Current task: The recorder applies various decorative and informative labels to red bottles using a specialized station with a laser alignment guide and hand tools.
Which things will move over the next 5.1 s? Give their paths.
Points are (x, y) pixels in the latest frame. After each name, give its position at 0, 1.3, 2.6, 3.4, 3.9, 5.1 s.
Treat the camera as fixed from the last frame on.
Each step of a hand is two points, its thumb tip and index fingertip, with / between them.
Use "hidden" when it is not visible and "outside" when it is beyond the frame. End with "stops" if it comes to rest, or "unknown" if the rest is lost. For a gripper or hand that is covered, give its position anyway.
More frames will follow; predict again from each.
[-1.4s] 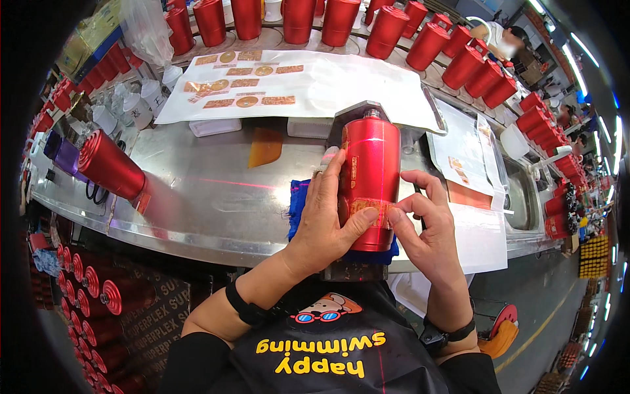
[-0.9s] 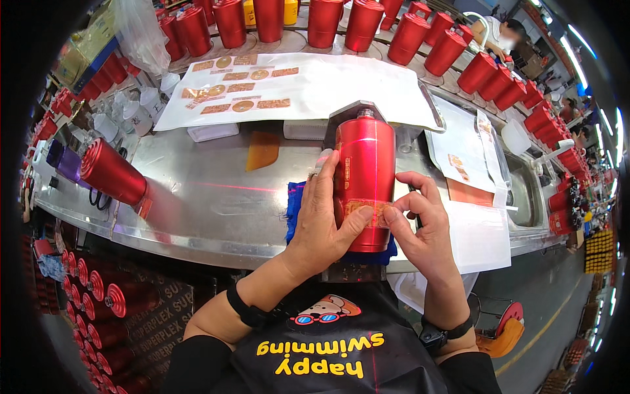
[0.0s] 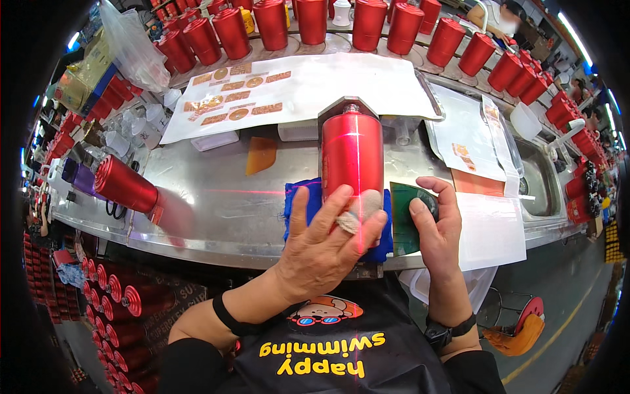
green squeegee: (409, 212) (399, 224) (397, 186) (398, 189) (397, 188) (413, 206)
left hand: (362, 245)/(376, 213) (353, 202)/(365, 192) (337, 207)/(322, 165) (358, 210)/(322, 162) (358, 211)/(322, 162) (370, 243)/(335, 167)
right hand: (415, 201)/(420, 179) (397, 210)/(393, 194) (386, 204)/(394, 207) (390, 204)/(397, 207) (385, 203)/(393, 206) (409, 199)/(413, 170)

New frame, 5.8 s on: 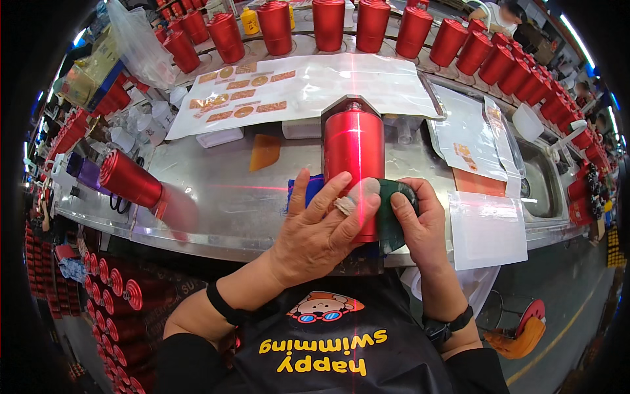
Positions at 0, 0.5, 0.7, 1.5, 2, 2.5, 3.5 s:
green squeegee: (395, 212) (386, 185) (368, 247) (390, 259) (374, 205) (377, 208) (402, 225)
left hand: (361, 239)/(373, 196) (350, 238)/(323, 176) (350, 239)/(319, 177) (351, 239)/(312, 177) (348, 238)/(323, 176) (352, 239)/(318, 173) (335, 254)/(348, 231)
right hand: (396, 193)/(397, 187) (383, 212)/(383, 192) (369, 232)/(368, 211) (387, 245)/(385, 227) (379, 200)/(382, 186) (383, 189)/(385, 180) (399, 214)/(400, 212)

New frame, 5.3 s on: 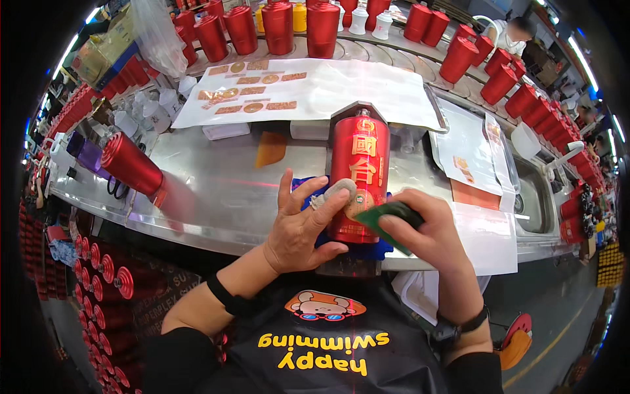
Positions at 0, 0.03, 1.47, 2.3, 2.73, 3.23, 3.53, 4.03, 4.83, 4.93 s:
gold decal strip: (358, 205) (357, 207) (363, 201) (347, 197) (347, 191) (342, 190) (345, 191) (355, 194) (343, 198) (342, 191)
green squeegee: (386, 220) (387, 213) hidden hidden hidden (510, 296) (496, 280) (458, 242) (430, 227) (432, 227)
translucent white cover sheet: (484, 238) (484, 238) (484, 238) (482, 246) (510, 229) (532, 247) (489, 287) hidden hidden hidden
left hand: (349, 250)/(350, 196) (352, 250)/(349, 196) (360, 237)/(332, 167) (346, 239)/(319, 176) (343, 228)/(316, 171) (340, 228)/(312, 172) (343, 228)/(316, 171) (354, 231)/(325, 172) (330, 238)/(314, 176) (330, 230)/(315, 169)
right hand: (395, 211)/(398, 201) (392, 201)/(396, 190) (360, 267)/(347, 252) (471, 256)/(468, 239) (515, 255)/(518, 252) (532, 274)/(528, 270) (495, 306)/(488, 306) (471, 236)/(474, 219) (441, 233)/(448, 227) (441, 232)/(449, 226)

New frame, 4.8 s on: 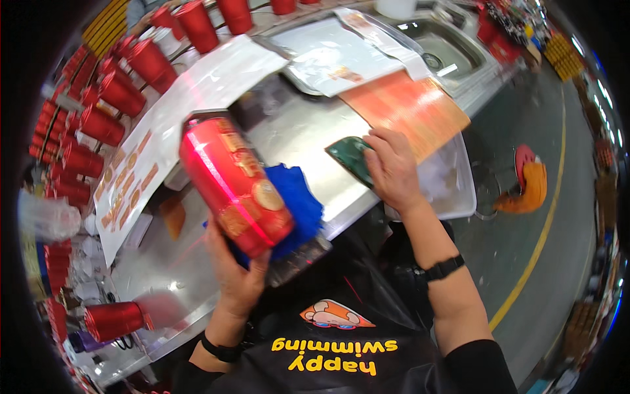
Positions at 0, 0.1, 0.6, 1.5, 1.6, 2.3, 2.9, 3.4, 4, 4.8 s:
gold decal strip: (246, 209) (237, 204) (256, 196) stops
decal sheet with large gold characters: hidden hidden (385, 149) (374, 127) (375, 128) (393, 138) (399, 140) (394, 143) (399, 149) (467, 203)
stack of printed decal sheets: hidden hidden (413, 131) (405, 127) (408, 127) (415, 129) (418, 131) (412, 130) (415, 131) (391, 153)
left hand: (269, 248)/(213, 212) (261, 243)/(208, 207) (387, 222)/(387, 220) (347, 143)/(339, 145) (348, 144)/(340, 146) (374, 160)/(367, 163) (380, 155)/(374, 160) (377, 150)/(371, 154) (377, 179)/(372, 179) (404, 188)/(405, 185)
right hand: (367, 153)/(369, 142) (365, 152)/(368, 141) (390, 189)/(387, 189) (365, 154)/(363, 154) (374, 150)/(372, 150) (382, 143)/(366, 150) (386, 145)/(371, 152) (381, 147)/(370, 151) (390, 145)/(391, 143) (474, 212)/(465, 212)

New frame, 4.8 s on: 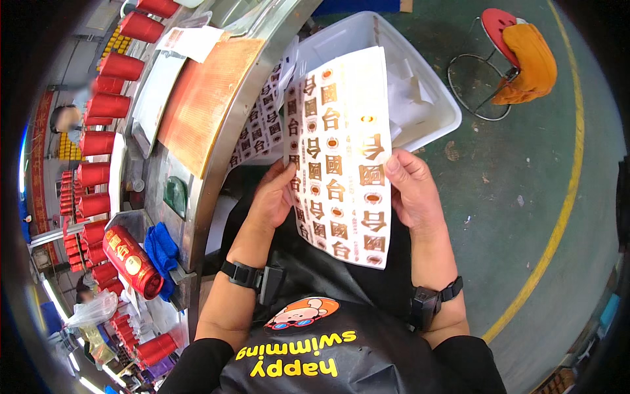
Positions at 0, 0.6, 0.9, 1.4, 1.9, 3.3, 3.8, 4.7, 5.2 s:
decal sheet with large gold characters: (340, 158) (348, 163) (360, 169) (347, 156) (265, 111) (188, 94) stops
stack of printed decal sheets: (262, 123) (262, 123) (262, 123) hidden hidden (267, 95) (271, 94) (272, 86) (260, 94)
left hand: (291, 164)/(302, 154) (296, 177)/(304, 167) (300, 185)/(303, 177) (281, 214)/(278, 185) (200, 288)/(167, 257) (259, 152)/(252, 142) (239, 144)/(233, 144) (225, 160)/(220, 165) (240, 166)/(231, 161)
right hand: (383, 156)/(372, 162) (398, 188)/(384, 167) (404, 194)/(407, 173) (411, 188)/(419, 144) (280, 133)/(280, 83) (266, 140)/(274, 137) (259, 139)/(263, 131) (267, 99)/(278, 91) (269, 90)/(274, 84)

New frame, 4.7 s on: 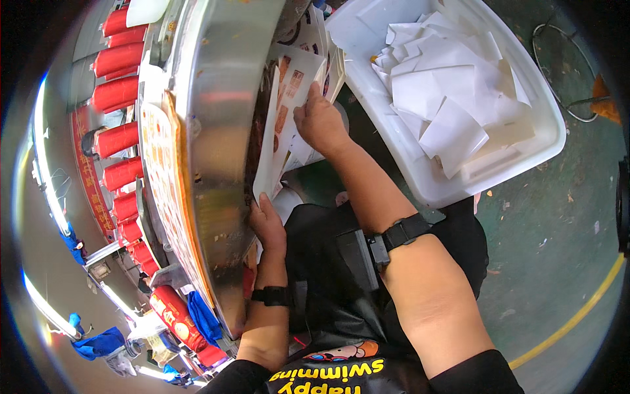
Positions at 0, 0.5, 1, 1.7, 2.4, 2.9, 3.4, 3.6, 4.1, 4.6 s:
stack of printed decal sheets: (300, 89) (285, 104) (310, 64) (317, 57) (314, 57) (312, 55) (317, 54) (313, 60) stops
left hand: (261, 193)/(258, 192) (281, 194)/(270, 185) (292, 81)/(288, 81) (294, 70)/(285, 56) (288, 67)/(285, 53) (274, 78)/(264, 72) (258, 91)/(253, 92) (256, 87)/(252, 92) (251, 88)/(253, 91) (260, 93)/(256, 92)
right hand: (297, 108)/(312, 93) (295, 98)/(304, 83) (296, 99)/(291, 90) (299, 103)/(294, 88) (299, 104)/(293, 91) (302, 85)/(306, 69) (286, 97)/(288, 94) (282, 108)/(284, 95) (287, 95)/(290, 90) (294, 87)/(296, 91)

